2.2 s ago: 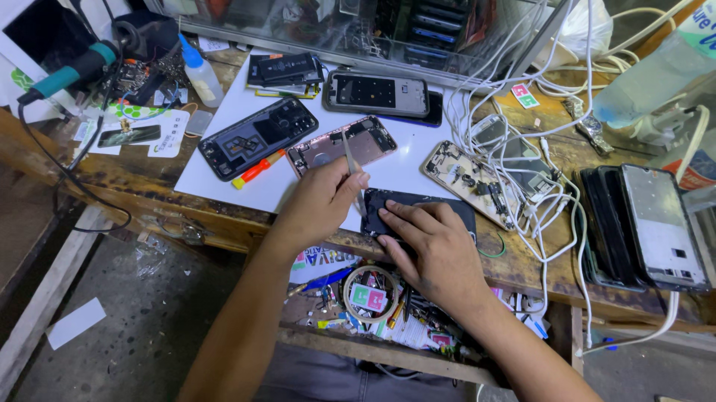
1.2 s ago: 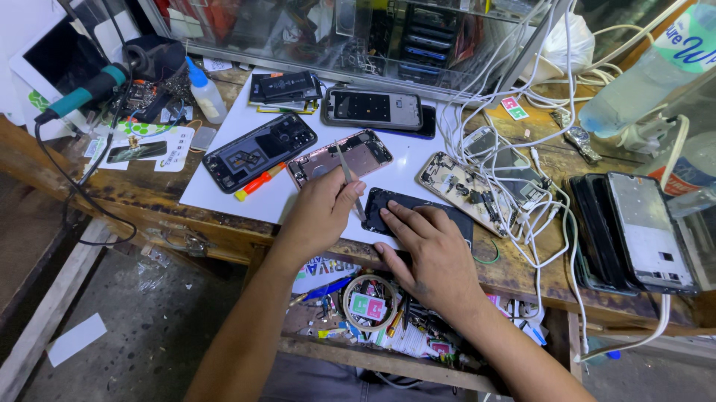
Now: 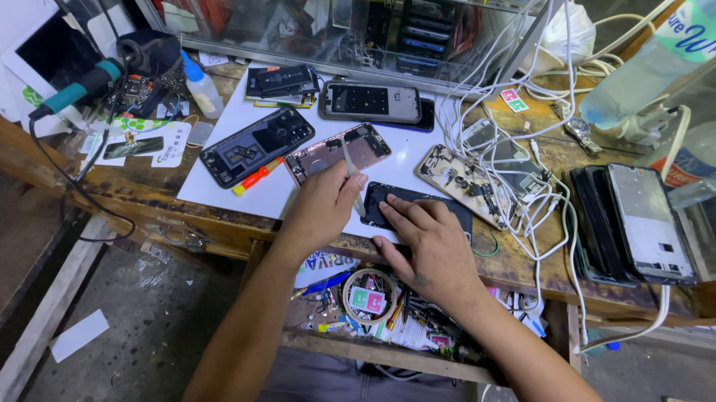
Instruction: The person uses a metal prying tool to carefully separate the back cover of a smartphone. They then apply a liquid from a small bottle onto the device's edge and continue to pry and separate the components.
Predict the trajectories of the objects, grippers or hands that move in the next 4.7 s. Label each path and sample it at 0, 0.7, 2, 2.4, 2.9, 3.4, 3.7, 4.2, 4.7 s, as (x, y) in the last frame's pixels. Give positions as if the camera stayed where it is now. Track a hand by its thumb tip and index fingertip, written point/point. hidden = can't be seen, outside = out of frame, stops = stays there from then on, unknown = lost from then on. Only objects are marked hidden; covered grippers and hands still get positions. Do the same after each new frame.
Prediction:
metal prying tool: (352, 175) (357, 177) (353, 176) (349, 180) (337, 191) (351, 180) stops
left hand: (365, 177)/(357, 183) (369, 184)/(358, 192) (367, 182)/(362, 183) (357, 183)/(357, 194) (356, 199)/(355, 203) (365, 191)/(362, 190) (367, 186)/(361, 189) (368, 188)/(363, 186) (370, 194)/(364, 195)
right hand: (379, 242)/(385, 202) (379, 243)/(385, 204) (380, 244)/(387, 205) (381, 246)/(387, 213) stops

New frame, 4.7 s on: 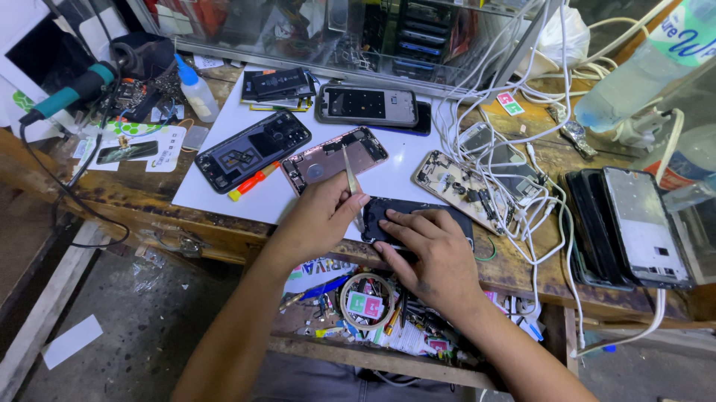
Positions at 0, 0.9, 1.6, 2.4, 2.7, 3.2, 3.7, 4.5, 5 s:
metal prying tool: (354, 186) hidden (335, 259) (338, 263) (328, 266) hidden hidden hidden hidden
left hand: (368, 199)/(362, 200) (356, 258)/(361, 238) (353, 259)/(358, 246) (365, 253)/(359, 249) (356, 273)/(345, 269) (360, 259)/(361, 243) (367, 250)/(357, 245) (353, 253)/(355, 241) (363, 255)/(358, 246)

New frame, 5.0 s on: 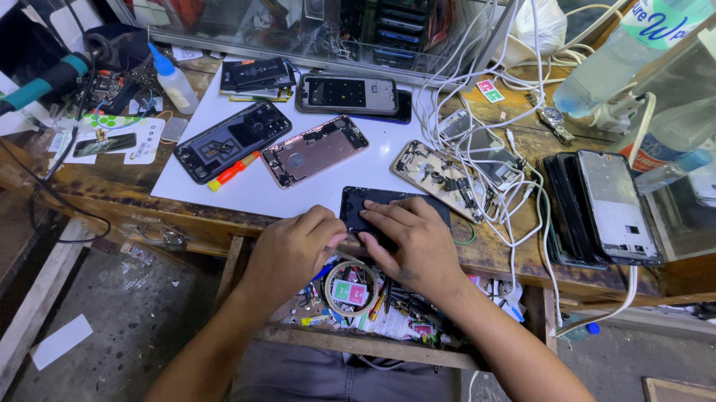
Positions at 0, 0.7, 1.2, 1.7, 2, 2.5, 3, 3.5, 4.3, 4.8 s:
metal prying tool: hidden hidden hidden hidden hidden (303, 186) (327, 171) stops
left hand: (342, 240)/(338, 231) (342, 240)/(335, 228) (335, 237)/(331, 217) (343, 238)/(339, 223) (341, 234)/(330, 230) (315, 174)/(333, 187) (341, 176)/(335, 177) (341, 179)/(334, 179) stops
right hand: (365, 239)/(366, 212) (364, 240)/(365, 213) (360, 247)/(363, 212) (361, 237)/(364, 214) (360, 238)/(362, 216) (354, 249)/(360, 216) stops

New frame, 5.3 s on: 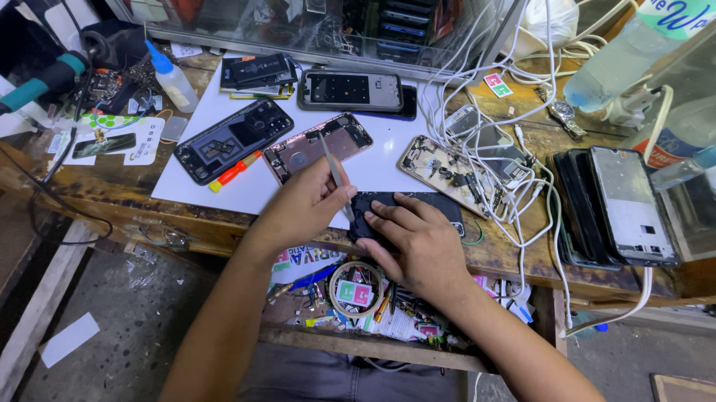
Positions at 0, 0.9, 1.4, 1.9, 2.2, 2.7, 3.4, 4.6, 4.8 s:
metal prying tool: (337, 178) (340, 180) (338, 178) (328, 165) (329, 166) (331, 156) (334, 158) (343, 168) (345, 169)
left hand: (352, 185)/(343, 183) (352, 189)/(346, 186) (353, 186)/(347, 183) (347, 176)/(339, 175) (347, 175)/(337, 175) (348, 165)/(340, 163) (350, 170)/(344, 166) (355, 179)/(348, 174) (357, 185)/(351, 180)

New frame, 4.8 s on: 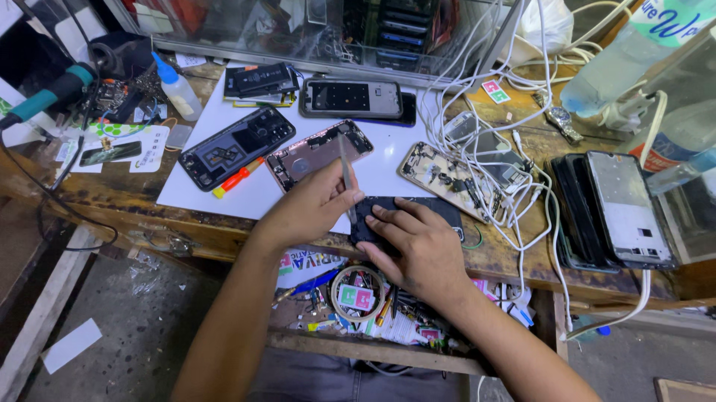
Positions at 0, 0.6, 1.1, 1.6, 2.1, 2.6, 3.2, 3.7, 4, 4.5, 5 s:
metal prying tool: (347, 176) (350, 184) (344, 177) (344, 179) (345, 181) (346, 183) (346, 184) (344, 186) (342, 185) (346, 193) (346, 192)
left hand: (358, 192)/(352, 187) (360, 201)/(354, 197) (359, 199)/(352, 195) (360, 201)/(357, 190) (360, 204)/(356, 197) (361, 203)/(360, 196) (363, 210)/(356, 206) (362, 208)/(354, 204) (359, 209)/(354, 203) (361, 213)/(354, 210) (359, 214)/(354, 210)

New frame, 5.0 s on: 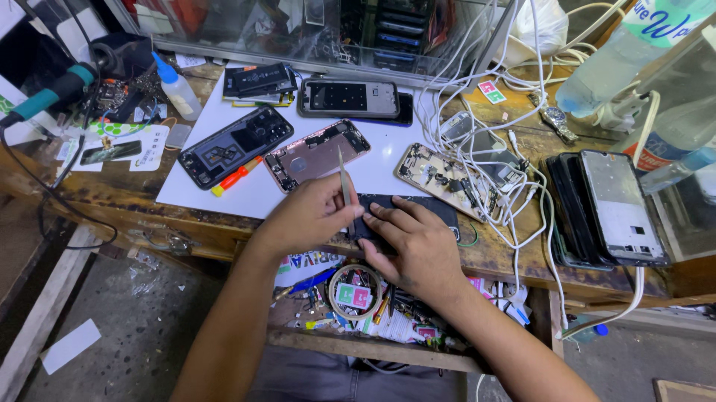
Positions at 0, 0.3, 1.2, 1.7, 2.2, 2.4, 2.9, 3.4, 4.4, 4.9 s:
metal prying tool: (346, 190) (293, 169) (298, 195) (308, 200) (333, 169) (338, 165) (342, 166) (347, 165) (349, 174) (350, 179)
left hand: (358, 212)/(353, 207) (321, 178)/(319, 178) (321, 197)/(328, 193) (327, 200)/(332, 196) (348, 178)/(349, 180) (351, 172)/(347, 171) (357, 172)/(349, 170) (360, 177)/(349, 174) (361, 190)/(354, 185) (361, 193)/(353, 188)
right hand: (366, 246)/(368, 217) (364, 247)/(370, 214) (374, 251)/(362, 239) (372, 247)/(378, 234) (374, 247)/(375, 218) (373, 247)/(373, 218) stops

